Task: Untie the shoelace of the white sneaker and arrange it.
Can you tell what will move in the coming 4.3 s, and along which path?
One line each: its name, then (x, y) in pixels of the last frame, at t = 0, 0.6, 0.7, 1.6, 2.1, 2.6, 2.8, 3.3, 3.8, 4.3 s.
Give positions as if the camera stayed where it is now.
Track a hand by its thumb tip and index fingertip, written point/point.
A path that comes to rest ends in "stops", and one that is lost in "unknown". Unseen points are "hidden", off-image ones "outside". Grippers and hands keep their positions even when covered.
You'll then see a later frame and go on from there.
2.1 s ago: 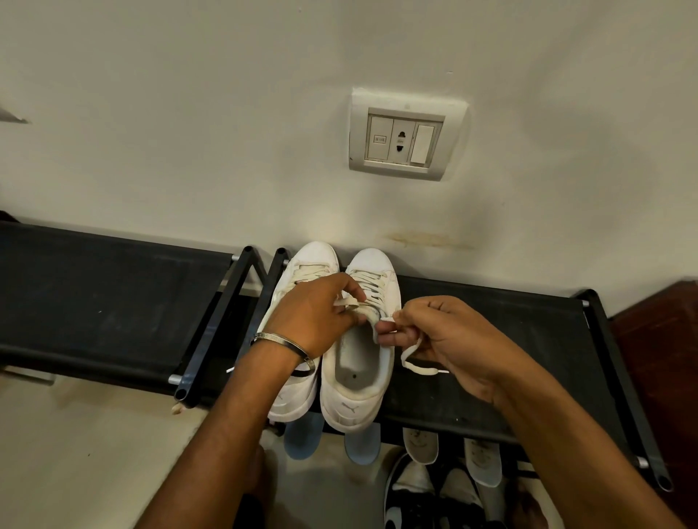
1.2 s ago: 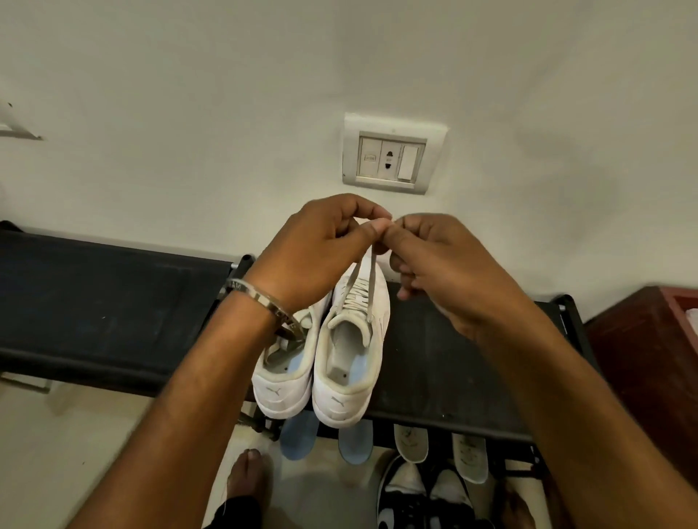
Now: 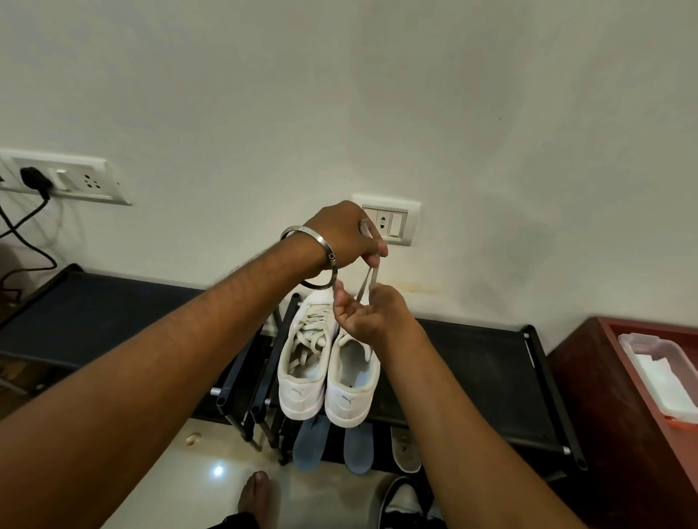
white sneaker: (353, 365) (388, 362) (386, 360) (366, 373) (367, 366) (368, 367) (367, 361) (368, 365) (367, 363) (362, 355)
left hand: (384, 244)/(386, 253) (328, 351)/(330, 356) (337, 349)/(336, 355) (381, 336)/(387, 351) (366, 389)/(365, 379) (360, 389)/(361, 377) (356, 393)/(358, 385) (370, 375)/(374, 371) (365, 419)/(344, 367) (345, 407)/(333, 361)
right hand: (365, 286)/(339, 287) (375, 308)/(379, 320) (376, 314)/(383, 326) (360, 385)/(362, 361) (365, 395)/(370, 362) (374, 397)/(371, 382) (367, 395)/(362, 373) (375, 385)/(374, 382) (350, 427)/(393, 367) (343, 412)/(387, 361)

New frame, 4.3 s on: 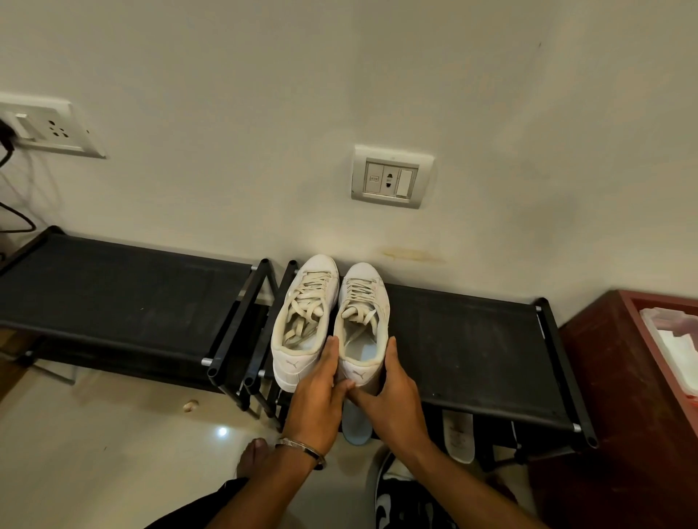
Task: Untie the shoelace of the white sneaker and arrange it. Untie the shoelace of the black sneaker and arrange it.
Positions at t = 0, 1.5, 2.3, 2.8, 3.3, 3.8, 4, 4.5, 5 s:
black and white Nike sneaker: (395, 496) (395, 496) (401, 511) (401, 513) outside outside outside outside (452, 434)
left hand: (343, 381)/(331, 333) outside/(385, 499) outside/(391, 519) outside/(390, 526) outside outside outside outside (451, 439)/(432, 412)
right hand: (341, 386)/(390, 333) outside/(451, 520) outside/(416, 524) outside/(414, 527) outside outside outside outside (511, 444)/(506, 451)

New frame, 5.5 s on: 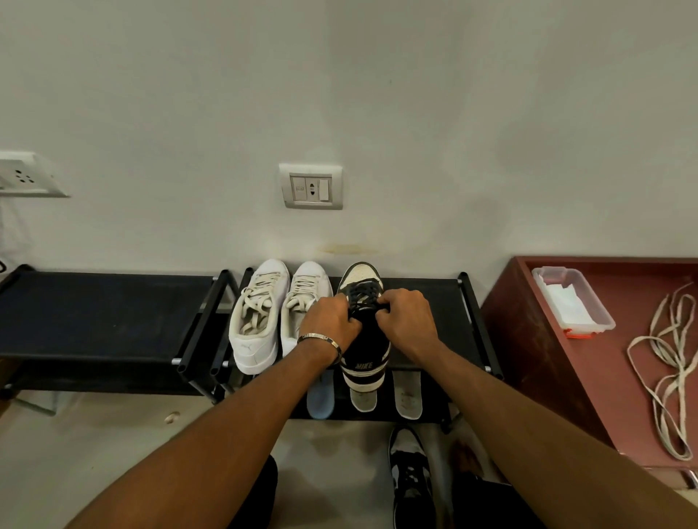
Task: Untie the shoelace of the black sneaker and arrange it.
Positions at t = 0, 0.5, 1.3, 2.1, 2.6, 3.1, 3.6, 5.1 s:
black and white Nike sneaker: (363, 325) (364, 317) (362, 316) (363, 318) (362, 316) (365, 311) (364, 312) (361, 314)
left hand: (351, 316)/(344, 308) (352, 304)/(346, 301) (340, 227)/(358, 226) (351, 272)/(360, 275) (362, 211)/(369, 218) (383, 192)/(386, 200) (380, 133)/(385, 157) (357, 215)/(362, 223)
right hand: (386, 312)/(380, 315) (384, 300)/(376, 297) (383, 319)/(380, 312) (372, 312)/(376, 301) (371, 209)/(380, 230) (381, 152)/(365, 150) (355, 268)/(356, 273) (400, 218)/(396, 217)

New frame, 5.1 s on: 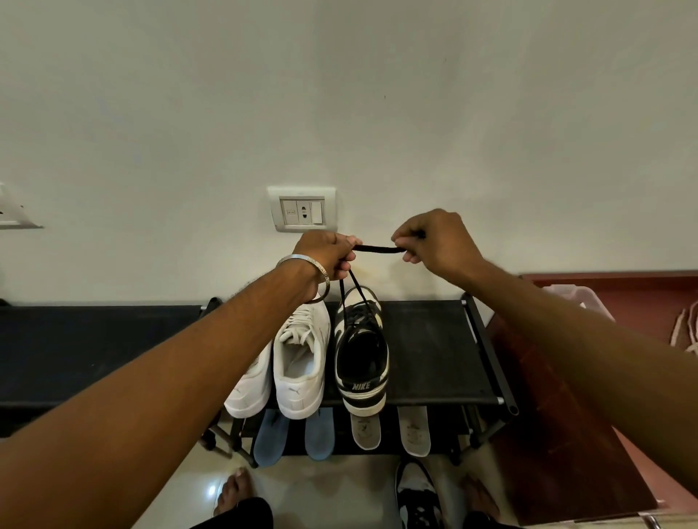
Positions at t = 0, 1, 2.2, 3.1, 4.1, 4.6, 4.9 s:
left hand: (353, 240)/(358, 248) (352, 259)/(366, 264) (366, 361)/(364, 353) (366, 372)/(348, 372) (365, 387)/(363, 359) (353, 390)/(356, 369) (353, 390)/(358, 373)
right hand: (400, 242)/(396, 241) (400, 288)/(397, 296) (358, 327)/(366, 326) (390, 385)/(374, 355) (385, 371)/(384, 350) (376, 371)/(366, 347) (377, 371)/(366, 352)

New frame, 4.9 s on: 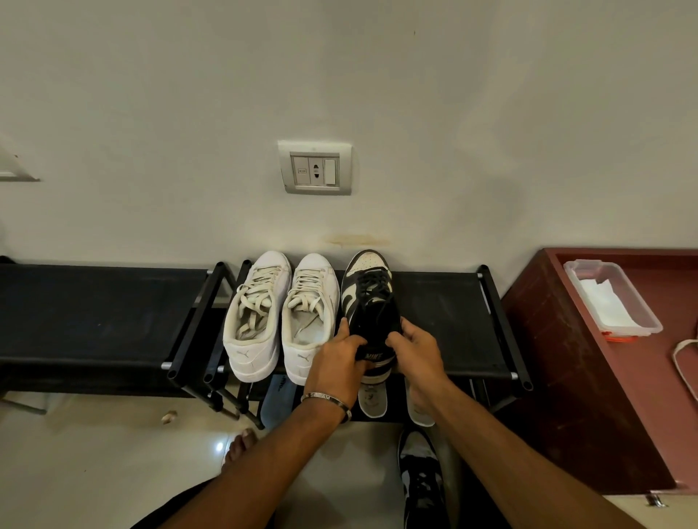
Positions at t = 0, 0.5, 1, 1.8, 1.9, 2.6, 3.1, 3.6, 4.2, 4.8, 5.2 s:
black and white Nike sneaker: (422, 481) (422, 481) (422, 481) (422, 481) (422, 481) (423, 493) (429, 509) (445, 528) outside (478, 364) (454, 314)
left hand: (363, 359)/(369, 343) (371, 362)/(365, 330) (390, 391)/(394, 380) (413, 496)/(401, 472) (411, 497)/(400, 476) (416, 501)/(414, 506) (412, 511)/(412, 514) (416, 524)/(419, 517) (440, 520)/(434, 510) (448, 355)/(443, 354) (430, 305)/(427, 303)
right hand: (390, 341)/(378, 322) (390, 335)/(379, 324) (439, 402)/(437, 386) (449, 485)/(448, 468) (443, 485)/(442, 471) (430, 496)/(436, 467) (441, 504)/(437, 482) (469, 515)/(462, 496) (513, 505)/(512, 505) (523, 346)/(499, 334) (486, 302)/(465, 290)

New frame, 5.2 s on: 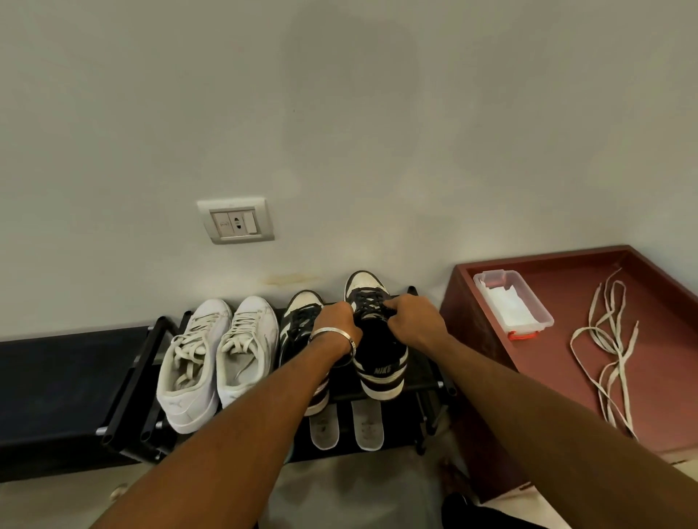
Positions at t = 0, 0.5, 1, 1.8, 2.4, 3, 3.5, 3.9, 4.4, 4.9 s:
left hand: (350, 330)/(350, 329) (349, 336)/(349, 336) (362, 333)/(359, 317) (377, 251)/(368, 276) (364, 207)/(377, 217) (370, 138)/(379, 153) (383, 126)/(394, 129) (370, 115)/(380, 124) (343, 119)/(358, 123) (294, 149)/(306, 160)
right hand: (396, 320)/(381, 313) (390, 325)/(380, 312) (392, 345)/(381, 312) (385, 316)/(385, 319) (394, 227)/(388, 222) (379, 149)/(388, 139) (381, 135)/(404, 118) (371, 185)/(362, 184) (374, 292)/(372, 308) (378, 279)/(371, 312)

